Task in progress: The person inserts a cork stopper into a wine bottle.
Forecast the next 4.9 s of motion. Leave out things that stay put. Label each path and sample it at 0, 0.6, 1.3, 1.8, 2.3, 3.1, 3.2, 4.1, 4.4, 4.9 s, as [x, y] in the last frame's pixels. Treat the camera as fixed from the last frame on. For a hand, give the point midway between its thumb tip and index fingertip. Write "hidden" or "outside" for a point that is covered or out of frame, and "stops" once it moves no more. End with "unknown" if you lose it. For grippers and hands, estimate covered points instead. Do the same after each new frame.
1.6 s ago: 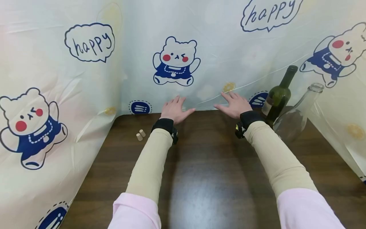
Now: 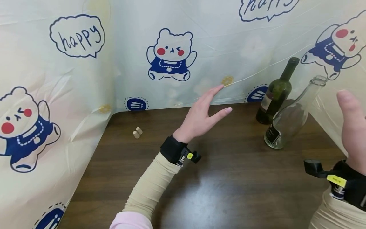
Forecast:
clear glass bottle: [290, 118] [290, 118] [285, 114] [264, 103] [246, 88] [213, 99] [210, 102] [200, 117] [199, 120] [199, 116]
left hand: [222, 97] [261, 117] [269, 129] [254, 116] [235, 102] [207, 107] [206, 110] [199, 124] stops
right hand: [359, 83] [300, 101] [280, 107] [258, 95] [239, 80] [206, 95] [204, 98] [193, 115] stops

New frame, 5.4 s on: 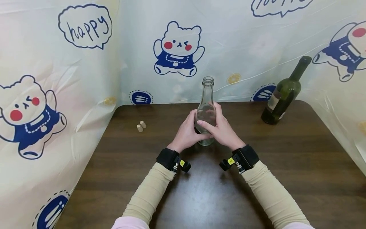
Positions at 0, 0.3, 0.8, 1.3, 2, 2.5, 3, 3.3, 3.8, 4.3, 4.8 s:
cork stopper: [140, 128] [140, 128] [140, 128] [140, 128] [138, 129] [136, 130] [136, 115] [154, 103] [192, 83] [209, 66] [209, 69]
left hand: [202, 122] [201, 122] [162, 117] [135, 123] [133, 128] [129, 127] [131, 112] [150, 101] [188, 82] [207, 64] [208, 67]

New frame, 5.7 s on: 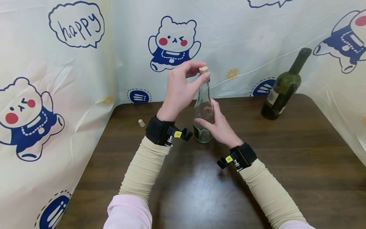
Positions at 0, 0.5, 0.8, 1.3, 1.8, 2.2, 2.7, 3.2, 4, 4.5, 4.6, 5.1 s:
clear glass bottle: [204, 111] [204, 110] [204, 110] [204, 110] [203, 110] [204, 111] [203, 110] [203, 111] [204, 112] [223, 112] [232, 111] [282, 107]
cork stopper: [203, 71] [203, 71] [204, 73] [205, 74] [205, 74] [206, 74] [204, 72] [204, 72] [206, 73] [232, 72] [245, 70] [314, 64]
left hand: [202, 69] [204, 69] [203, 74] [204, 75] [204, 74] [203, 75] [192, 101] [199, 118] [197, 122] [207, 125] [207, 126] [206, 131]
right hand: [197, 108] [197, 108] [197, 108] [197, 107] [197, 107] [197, 109] [197, 108] [196, 109] [195, 114] [214, 113] [222, 112] [270, 107]

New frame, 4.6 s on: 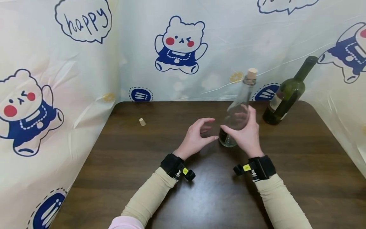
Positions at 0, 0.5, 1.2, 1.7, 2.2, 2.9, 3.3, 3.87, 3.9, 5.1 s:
clear glass bottle: [237, 114] [286, 113] [315, 120] stops
dark green wine bottle: [289, 93] [289, 93] [289, 93] [289, 93] [289, 93] [289, 93] [290, 89] [276, 85] [275, 85] [223, 105]
cork stopper: [252, 74] [321, 72] [359, 81] stops
left hand: [211, 129] [209, 133] [209, 133] [209, 133] [210, 133] [210, 133] [211, 133] [209, 129] [209, 129] [213, 121]
right hand: [227, 115] [275, 112] [308, 118] [321, 113] [292, 81] [290, 77] [285, 78] [270, 74] [268, 73] [214, 94]

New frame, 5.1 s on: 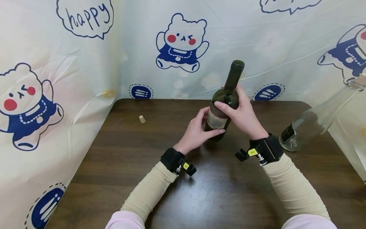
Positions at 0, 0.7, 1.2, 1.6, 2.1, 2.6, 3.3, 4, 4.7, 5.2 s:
dark green wine bottle: [224, 104] [213, 115] [213, 119] stops
cork stopper: [142, 119] [142, 119] [142, 119] [142, 119] [142, 119] hidden hidden hidden [175, 96] [192, 78]
left hand: [213, 119] [209, 126] [208, 129] [208, 130] [191, 132] [154, 110] [138, 120] [148, 116] [172, 95] [191, 78]
right hand: [215, 93] [202, 108] [202, 112] stops

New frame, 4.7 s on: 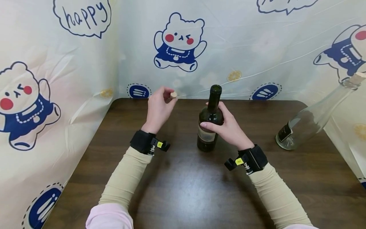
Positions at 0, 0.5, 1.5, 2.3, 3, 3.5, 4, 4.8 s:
cork stopper: [173, 95] [190, 78] [216, 79] [216, 80] [217, 85] stops
left hand: [170, 95] [189, 77] [215, 79] [215, 78] [216, 88] [217, 88] [216, 88] [202, 99]

